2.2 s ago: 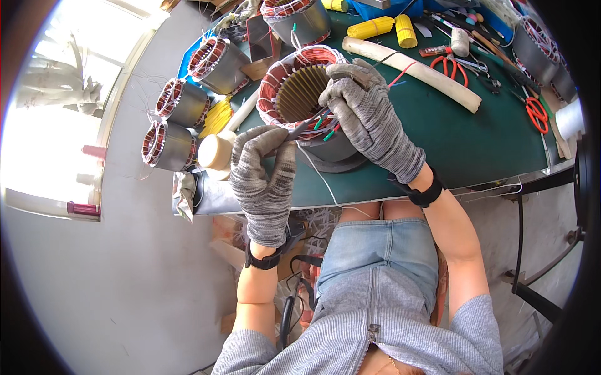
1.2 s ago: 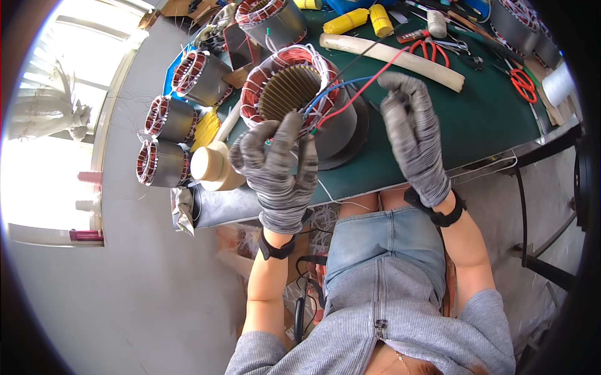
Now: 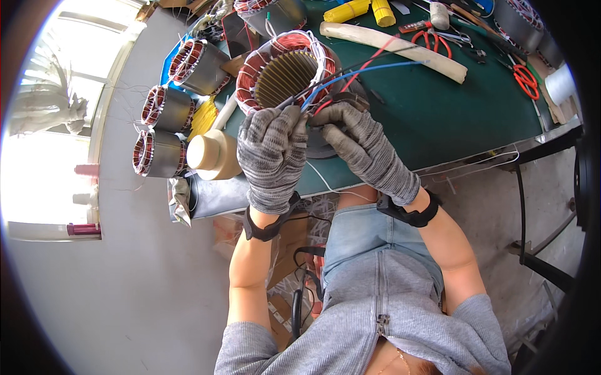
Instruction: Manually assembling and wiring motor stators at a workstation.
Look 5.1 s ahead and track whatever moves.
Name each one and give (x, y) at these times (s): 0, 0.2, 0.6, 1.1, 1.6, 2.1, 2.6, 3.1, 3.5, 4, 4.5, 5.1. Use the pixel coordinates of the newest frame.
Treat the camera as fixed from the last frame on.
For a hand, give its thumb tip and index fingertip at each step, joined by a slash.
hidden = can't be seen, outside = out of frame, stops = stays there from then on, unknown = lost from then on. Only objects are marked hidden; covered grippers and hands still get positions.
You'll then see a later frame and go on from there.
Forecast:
dark insulating sleeve: hidden hidden (312, 161) (295, 149) (277, 138) (268, 137) hidden hidden hidden hidden hidden hidden
metal lacing hook tool: (349, 99) (346, 103) (356, 88) (372, 62) (341, 63) (338, 64) (338, 63) (337, 58) (325, 63) (328, 58) (375, 56) (341, 66)
left hand: (303, 119)/(297, 111) (292, 125)/(287, 114) (316, 167)/(304, 146) (281, 158)/(282, 140) (288, 141)/(279, 117) (278, 133)/(266, 120) (283, 119)/(272, 103) (262, 126)/(247, 102) (283, 125)/(280, 99) (279, 122)/(281, 97) (294, 117)/(275, 99) (275, 122)/(262, 101)
right hand: (330, 133)/(318, 125) (321, 137)/(313, 126) (328, 156)/(328, 143) (344, 101)/(330, 83) (317, 125)/(309, 83) (322, 124)/(312, 89) (312, 111)/(301, 94) (314, 110)/(305, 88) (301, 115)/(304, 98) (318, 106)/(309, 89) (351, 89)/(341, 75) (325, 102)/(316, 92)

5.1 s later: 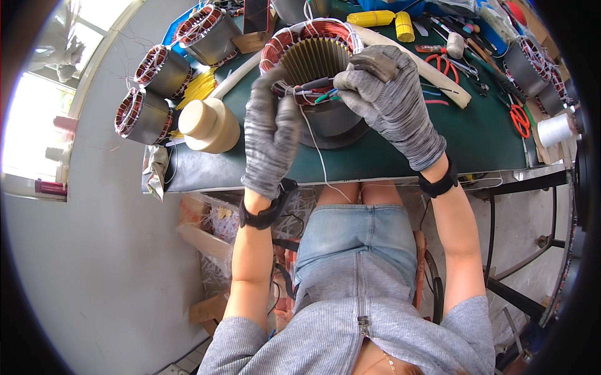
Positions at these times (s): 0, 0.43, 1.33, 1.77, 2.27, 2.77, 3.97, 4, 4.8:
dark insulating sleeve: hidden hidden hidden hidden hidden hidden (361, 145) (360, 146) (342, 147)
metal lacing hook tool: (372, 64) (385, 55) (380, 60) (376, 61) (370, 62) (375, 62) (387, 128) (387, 127) (391, 89)
left hand: (291, 101)/(282, 78) (281, 125)/(291, 113) (305, 113)/(290, 102) (299, 114)/(298, 107) (294, 112)/(289, 105) (311, 110)/(306, 103) (322, 103)/(323, 95) (319, 104)/(320, 97) (321, 115)/(317, 111)
right hand: (346, 94)/(342, 81) (352, 87)/(347, 74) (347, 91)/(340, 78) (339, 95)/(335, 87) (334, 104)/(334, 91) (349, 86)/(337, 67) (374, 149)/(366, 130) (369, 155)/(359, 136) (368, 102)/(359, 93)

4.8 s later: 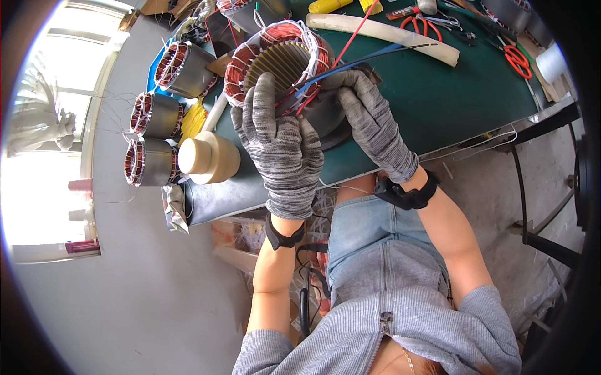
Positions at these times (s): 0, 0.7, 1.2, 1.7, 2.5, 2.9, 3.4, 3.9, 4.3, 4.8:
dark insulating sleeve: (330, 147) (302, 160) (283, 143) (294, 124) (291, 117) (291, 117) hidden hidden hidden hidden
metal lacing hook tool: (364, 71) (360, 73) (356, 74) (360, 72) (379, 66) (367, 68) (307, 59) (321, 38) (308, 36) (312, 36)
left hand: (300, 121)/(294, 119) (303, 164)/(293, 147) (285, 154)/(276, 142) (295, 138)/(286, 124) (288, 131)/(273, 125) (287, 132)/(269, 124) (292, 128)/(278, 119) (301, 112)/(290, 96) (300, 108)/(290, 95) (297, 106)/(286, 92)
right hand: (344, 92)/(332, 85) (327, 152)/(321, 141) (323, 111)/(315, 97) (321, 111)/(314, 95) (345, 87)/(340, 70) (323, 105)/(325, 91) (276, 102)/(276, 87) (303, 69)/(296, 61) (292, 79)/(288, 64) (293, 72)/(296, 61)

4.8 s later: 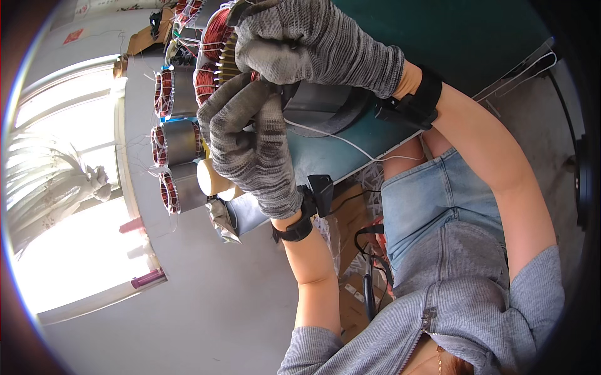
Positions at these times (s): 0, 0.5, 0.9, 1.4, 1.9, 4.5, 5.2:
motor stator with red, blue and black leads: (244, 62) (244, 62) (244, 62) (244, 62) (268, 63) (270, 57) (267, 57)
white lacing cord: (362, 152) (362, 152) (362, 152) (362, 152) (373, 150) (368, 117) (390, 129)
metal lacing hook tool: (249, 9) (248, 12) (244, 17) (269, 17) hidden (472, 78) hidden
left hand: (280, 97)/(257, 87) (287, 94)/(255, 86) (280, 102)/(246, 94) (277, 106)/(254, 98) (282, 96)/(262, 93) (304, 83)/(283, 77) (305, 75)/(286, 64)
right hand: (248, 62)/(250, 46) (249, 79)/(230, 53) (240, 89)/(224, 62) (269, 83)/(247, 61) unknown

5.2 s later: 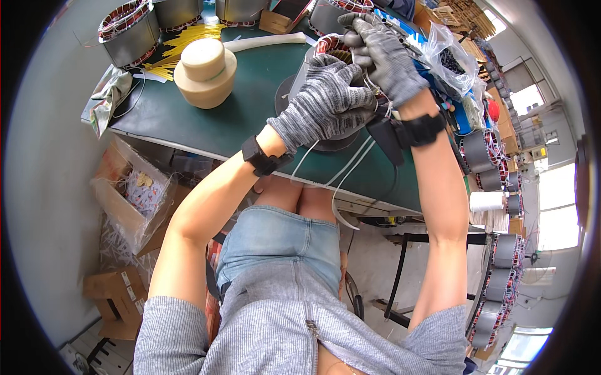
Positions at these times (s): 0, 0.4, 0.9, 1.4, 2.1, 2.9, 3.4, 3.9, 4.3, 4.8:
motor stator with red, blue and black leads: (332, 75) (332, 75) (332, 75) (332, 75) (350, 77) (345, 80) stops
white lacing cord: (346, 173) (336, 185) (316, 191) (315, 161) (308, 159) (309, 165) (302, 174) (329, 166) (389, 151) (398, 186)
metal lacing hook tool: hidden hidden (385, 161) (385, 162) (346, 139) (346, 128) (357, 140) (366, 150) (348, 120) (383, 169)
left hand: (368, 117)/(374, 107) (363, 109)/(370, 99) (355, 113)/(359, 104) (346, 120)/(351, 107) (357, 112)/(353, 68) (329, 109)/(342, 92) (329, 100)/(337, 82) (336, 103)/(343, 84) (320, 108)/(328, 88) (326, 112)/(336, 83)
right hand: (357, 22)/(343, 21) (360, 24)/(367, 15) (402, 148)/(390, 145) (399, 160)/(387, 160) (351, 157)/(337, 159) (359, 145)/(344, 141) (348, 223)/(338, 230) (357, 153)/(368, 143) (337, 174)/(328, 163) (379, 162)/(386, 139)

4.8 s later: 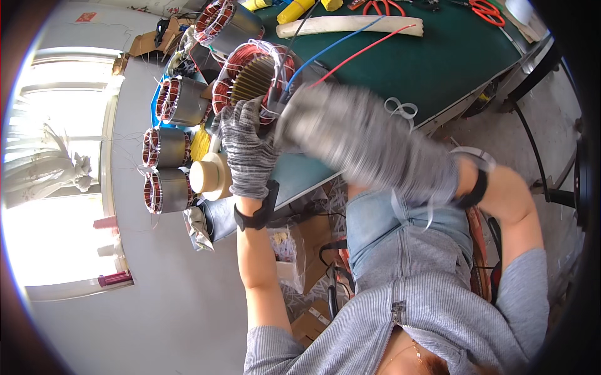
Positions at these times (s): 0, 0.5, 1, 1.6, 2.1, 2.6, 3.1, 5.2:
white lacing cord: (400, 111) (340, 172) (340, 172) (325, 150) (325, 140) (346, 103) (412, 116) (331, 156)
metal lacing hook tool: (359, 122) (427, 108) (297, 110) (317, 102) (322, 107) (379, 67) hidden (338, 152)
left hand: (285, 124)/(262, 102) (274, 121)/(258, 102) (273, 130)/(260, 96) (287, 115)/(242, 84) (285, 119)/(268, 103) (285, 116)/(267, 97) (288, 118)/(267, 99) (277, 126)/(284, 118)
right hand: (308, 157)/(288, 136) (425, 124)/(410, 105) (278, 130)/(256, 124) (332, 85)/(324, 79) (332, 102)/(328, 96) (392, 91)/(386, 99) (520, 169)/(526, 156) (342, 184)/(331, 172)

